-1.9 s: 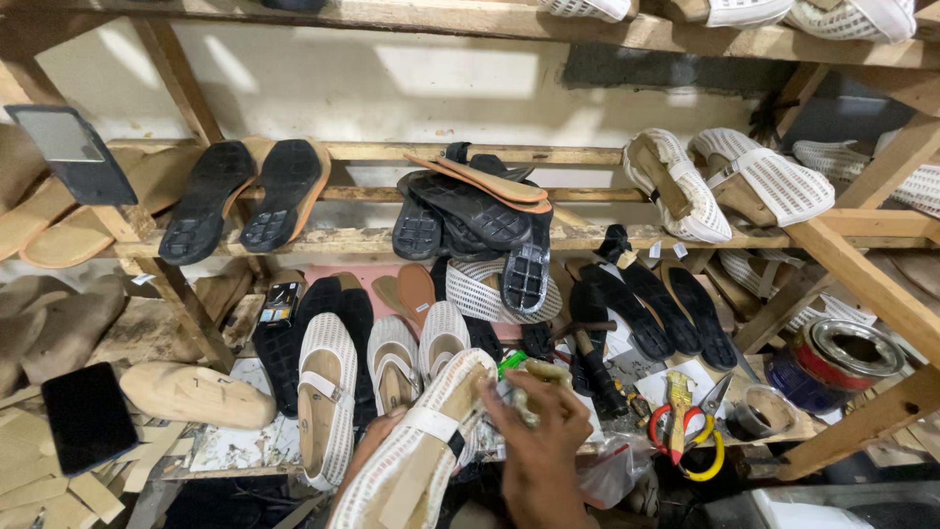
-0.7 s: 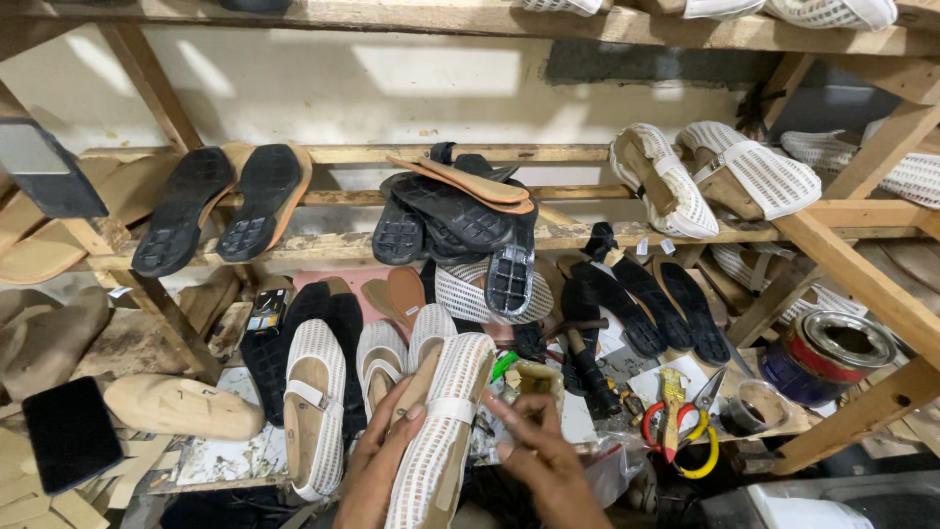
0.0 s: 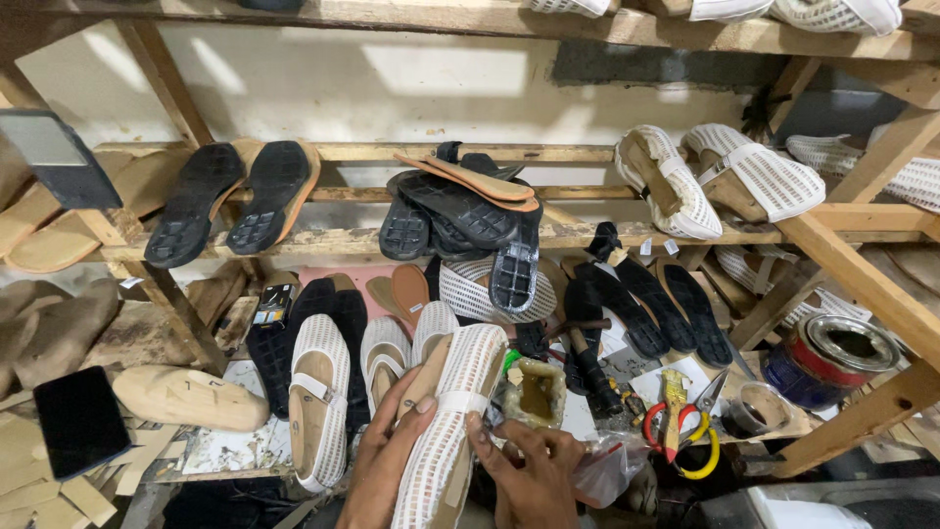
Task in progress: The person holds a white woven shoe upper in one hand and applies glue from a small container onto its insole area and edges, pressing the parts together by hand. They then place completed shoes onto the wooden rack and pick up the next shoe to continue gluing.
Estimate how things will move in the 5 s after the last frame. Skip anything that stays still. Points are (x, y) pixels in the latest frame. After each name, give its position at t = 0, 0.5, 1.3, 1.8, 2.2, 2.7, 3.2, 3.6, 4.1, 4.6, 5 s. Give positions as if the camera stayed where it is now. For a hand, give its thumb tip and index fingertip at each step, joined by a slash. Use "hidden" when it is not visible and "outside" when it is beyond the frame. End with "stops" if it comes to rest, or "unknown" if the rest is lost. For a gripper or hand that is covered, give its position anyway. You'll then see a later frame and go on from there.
white woven strap shoe: (451, 426) (448, 429) (434, 444) (427, 441) (436, 436) (443, 429) (446, 429) (449, 435) (449, 440) (449, 447) (436, 442)
left hand: (427, 402)/(425, 371) (423, 404)/(427, 374) (410, 402)/(448, 401) (401, 394)/(448, 399) (401, 404)/(419, 388) (416, 397)/(432, 376) (418, 394)/(422, 372) (428, 395)/(418, 382) (429, 404)/(428, 381) (430, 404)/(432, 390) (399, 416)/(427, 401)
right hand: (499, 461)/(470, 425) (455, 485)/(443, 487) (476, 478)/(449, 458) (492, 457)/(482, 416) (533, 397)/(547, 388) (478, 460)/(458, 443) (460, 489)/(434, 477) (482, 473)/(450, 453) (477, 482)/(453, 464) (448, 497)/(442, 486) (510, 414)/(523, 389)

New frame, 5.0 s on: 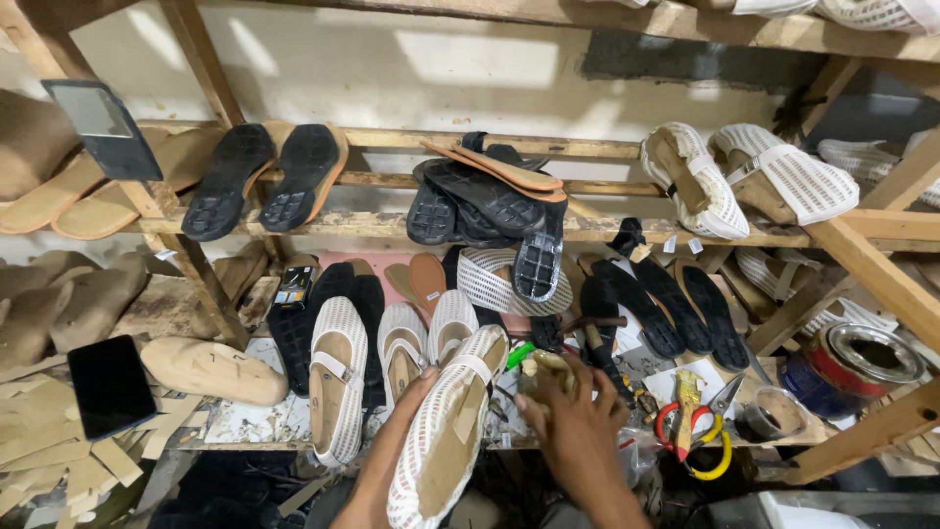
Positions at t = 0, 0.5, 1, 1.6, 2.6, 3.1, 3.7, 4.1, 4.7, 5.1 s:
white woven strap shoe: (448, 428) (460, 420) (460, 418) (474, 418) (480, 412) (458, 375) (454, 420) (466, 416) (476, 421) (476, 425)
left hand: (413, 400)/(440, 387) (437, 377)/(447, 361) (444, 371)/(445, 363) (469, 357)/(482, 358) (467, 359)/(502, 363) (475, 426)/(454, 378) (467, 478)/(448, 382) (459, 436)/(455, 403) (461, 451)/(461, 438) (457, 444)/(469, 428)
right hand: (522, 405)/(535, 381) (549, 391)/(550, 377) (497, 453)/(472, 430) (511, 434)/(494, 396) (496, 465)/(481, 445) (468, 390)/(529, 295) (540, 387)/(552, 366) (558, 432)/(534, 407) (512, 448)/(518, 435) (499, 438)/(538, 427)

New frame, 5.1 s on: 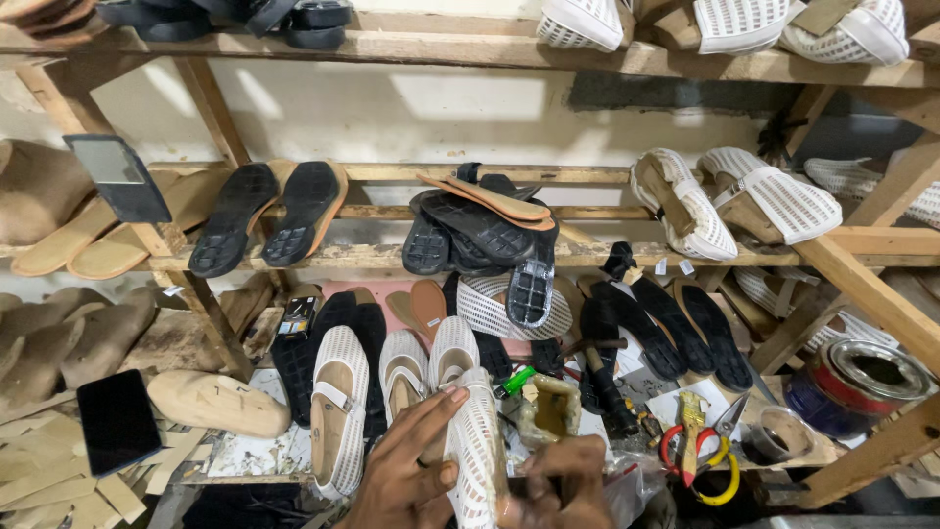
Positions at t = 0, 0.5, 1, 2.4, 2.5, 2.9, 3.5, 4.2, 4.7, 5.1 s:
white woven strap shoe: (474, 453) (478, 461) (473, 458) (458, 436) (461, 442) (468, 439) (480, 448) (486, 458) (476, 465) (459, 454)
left hand: (457, 472)/(467, 456) (462, 472)/(461, 444) (468, 477)/(455, 432) (470, 489)/(435, 395) (467, 484)/(438, 393) (472, 472)/(459, 396) (477, 473)/(476, 408) (480, 453)/(494, 406) (463, 443)/(489, 409) (435, 414)/(481, 425)
right hand: (500, 465)/(538, 453) (497, 471)/(490, 464) (493, 467)/(480, 471) (542, 415)/(547, 392) (541, 419)/(555, 410) (546, 413)/(560, 401) (541, 436)/(519, 385) (564, 437)/(534, 400) (555, 438)/(516, 410) (530, 478)/(487, 458)

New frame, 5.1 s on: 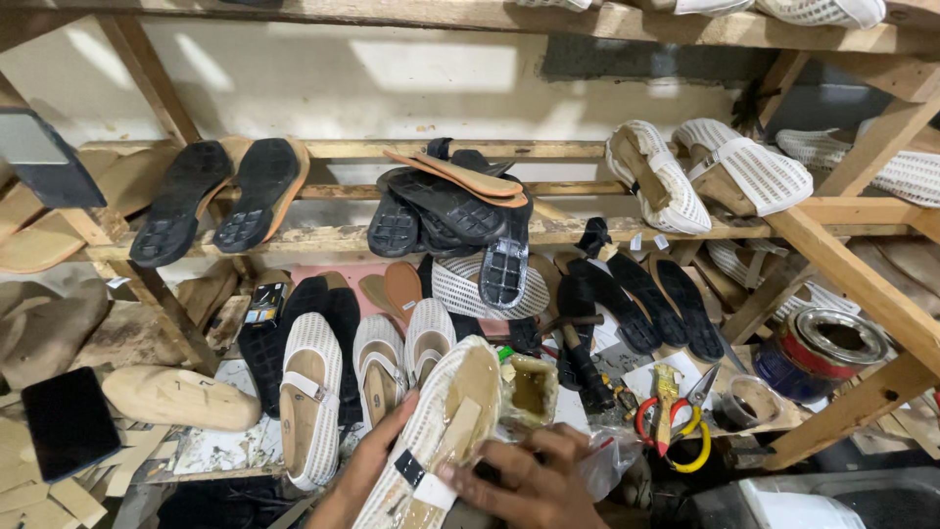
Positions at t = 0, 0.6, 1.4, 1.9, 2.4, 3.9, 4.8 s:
white woven strap shoe: (438, 438) (434, 435) (444, 381) (755, 200) (730, 157) (717, 157) (717, 157)
pair of tan insoles: (461, 176) (461, 176) (461, 176) (461, 176) (461, 176) (459, 164) (351, 103)
black rubber sole: (504, 262) (504, 262) (504, 262) (504, 262) (504, 262) (534, 148) hidden
pile of black rubber soles: (432, 212) (432, 212) (432, 212) (432, 212) (432, 212) (432, 212) (453, 199)
left hand: (412, 398)/(460, 407) (406, 386)/(454, 393) (407, 367)/(370, 310) (476, 432)/(486, 389) (524, 434)/(516, 378) (524, 202)/(488, 190) (348, 102)/(347, 75)
right hand: (509, 458)/(465, 441) (485, 467)/(436, 461) (535, 450)/(604, 381) (789, 272)/(903, 241) (700, 176)/(830, 94) (583, 148)/(611, 98) (493, 173)/(548, 109)

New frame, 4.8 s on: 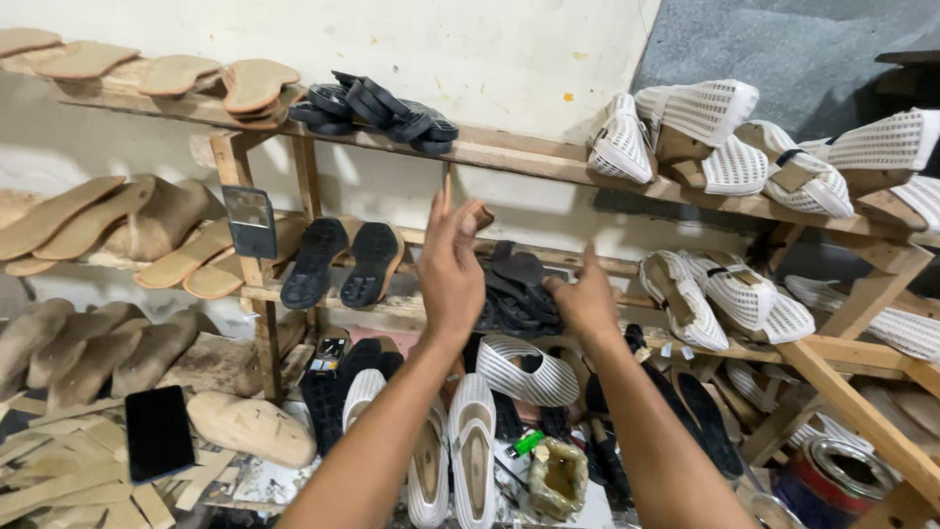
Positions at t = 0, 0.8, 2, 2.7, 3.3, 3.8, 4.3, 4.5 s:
white woven strap shoe: (361, 400) (361, 400) (361, 400) (348, 441) (488, 489) (481, 504) stops
pair of tan insoles: (463, 213) (522, 271) (418, 271) stops
pile of black rubber soles: (517, 291) (519, 306) (428, 301) stops
left hand: (466, 214)/(466, 195) (532, 332)/(532, 270) (434, 336)/(411, 297) (324, 456)/(333, 447) (449, 470)/(477, 468) (429, 502)/(455, 494) (433, 505)/(469, 508) (435, 507)/(466, 495)
right hand: (547, 274)/(597, 232) (539, 274)/(587, 251) (520, 398)/(524, 361) (497, 451)/(507, 409) (526, 461)/(578, 403) (517, 477)/(562, 411) (508, 464)/(561, 416) (518, 454)/(556, 425)

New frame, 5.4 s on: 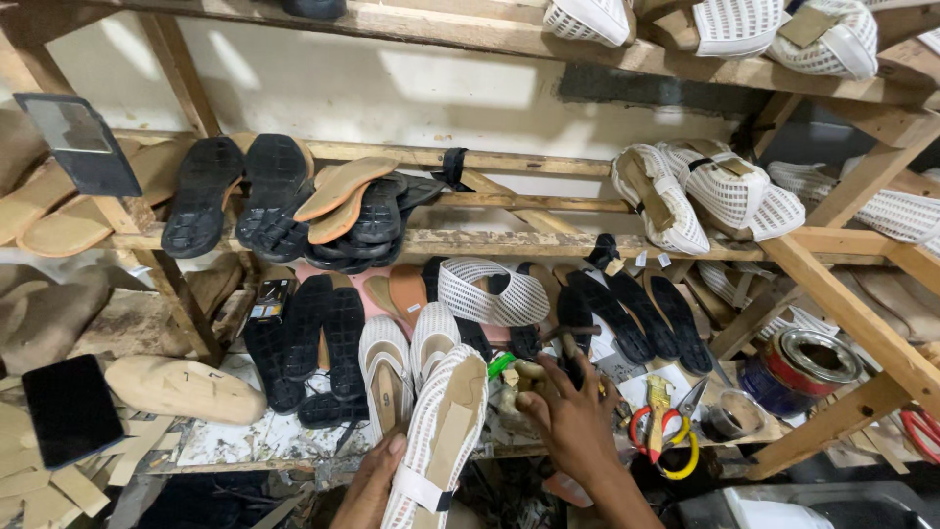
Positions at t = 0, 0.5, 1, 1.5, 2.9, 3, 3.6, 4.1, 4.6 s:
left hand: (401, 430)/(425, 414) (429, 424)/(436, 401) (435, 422)/(446, 401) (444, 417)/(456, 401) (429, 400)/(451, 399) (417, 397)/(439, 402) (416, 404)/(430, 388) (438, 403)/(441, 380) (434, 400)/(423, 374)
right hand: (522, 401)/(525, 376) (517, 417)/(499, 393) (511, 435)/(484, 389) (529, 443)/(491, 399) (492, 460)/(460, 441) (506, 435)/(488, 407) (528, 401)/(525, 392) (488, 479)/(464, 427) (508, 474)/(463, 442)

